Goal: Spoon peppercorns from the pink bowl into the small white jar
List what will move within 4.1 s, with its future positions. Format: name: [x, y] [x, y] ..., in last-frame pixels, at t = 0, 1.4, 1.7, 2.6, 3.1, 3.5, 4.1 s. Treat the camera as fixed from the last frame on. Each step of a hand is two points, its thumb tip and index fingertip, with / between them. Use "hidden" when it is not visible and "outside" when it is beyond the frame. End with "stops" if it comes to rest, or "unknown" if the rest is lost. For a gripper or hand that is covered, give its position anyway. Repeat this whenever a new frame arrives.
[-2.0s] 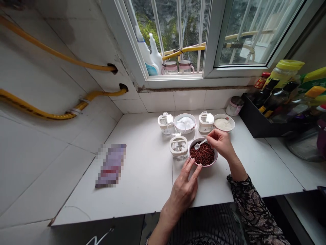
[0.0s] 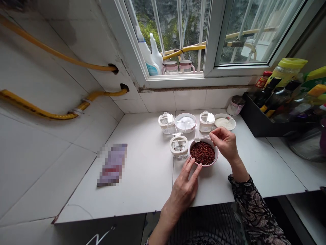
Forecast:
small white plastic spoon: [202, 139] [193, 138] [191, 140] [200, 143] [199, 145] [200, 143] [200, 140]
right hand: [208, 134]/[210, 138] [200, 136]/[202, 138] [200, 139]/[200, 141] [204, 138]/[207, 140] [203, 139]/[206, 142] [206, 137]/[209, 139] [208, 135]/[211, 136]

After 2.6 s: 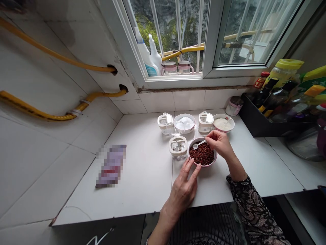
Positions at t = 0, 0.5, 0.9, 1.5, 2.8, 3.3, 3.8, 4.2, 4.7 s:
small white plastic spoon: [199, 144] [198, 145] [199, 143] [200, 140] [199, 146] [200, 143] [194, 138] [196, 139] [199, 146]

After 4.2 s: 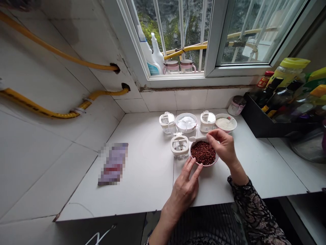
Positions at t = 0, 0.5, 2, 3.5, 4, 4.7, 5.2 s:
small white plastic spoon: [198, 138] [201, 146] [198, 138] [202, 143] [203, 140] [201, 140] [202, 144]

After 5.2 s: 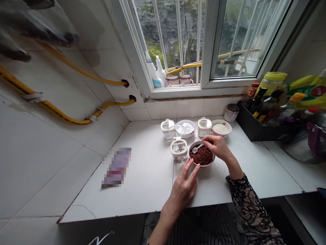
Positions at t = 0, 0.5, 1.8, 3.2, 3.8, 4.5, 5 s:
small white plastic spoon: [199, 147] [198, 148] [200, 144] [199, 145] [191, 143] [197, 148] [199, 145]
right hand: [203, 141]/[200, 144] [202, 142]/[201, 145] [205, 138]/[205, 140] [204, 139]/[203, 142] [196, 140]/[194, 141] [202, 142]/[200, 145] [204, 139]/[204, 141]

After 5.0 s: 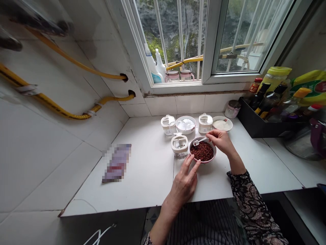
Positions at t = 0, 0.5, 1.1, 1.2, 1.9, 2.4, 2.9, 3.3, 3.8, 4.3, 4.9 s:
small white plastic spoon: [200, 141] [187, 141] [198, 145] [198, 145] [200, 139] [192, 138] [198, 144] [199, 144] [199, 145] [199, 143] [190, 135]
right hand: [205, 135]/[205, 137] [195, 138]/[192, 140] [203, 138]/[201, 142] [202, 138]/[201, 142] [204, 133]/[205, 136] [200, 136]/[197, 138] [203, 138]/[201, 141] [203, 138]/[201, 141] [203, 138]/[202, 142] [204, 137]/[204, 140] [195, 132]/[194, 135]

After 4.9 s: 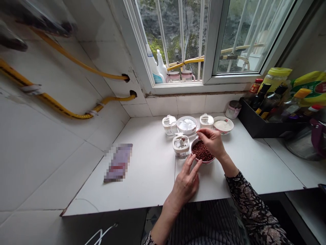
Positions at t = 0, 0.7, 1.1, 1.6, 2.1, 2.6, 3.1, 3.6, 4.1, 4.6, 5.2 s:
small white plastic spoon: [192, 135] [199, 145] [200, 145] [200, 146] [199, 145] [200, 147] [201, 143] [197, 137] [196, 137] [201, 145] [200, 144]
right hand: [197, 133]/[195, 135] [203, 139]/[200, 143] [204, 139]/[202, 143] [204, 139]/[203, 143] [204, 139]/[203, 143] [205, 141]/[203, 144] [206, 137]/[206, 140] [202, 132]/[202, 135] [205, 134]/[200, 134] [206, 138]/[204, 141] [207, 137]/[205, 139]

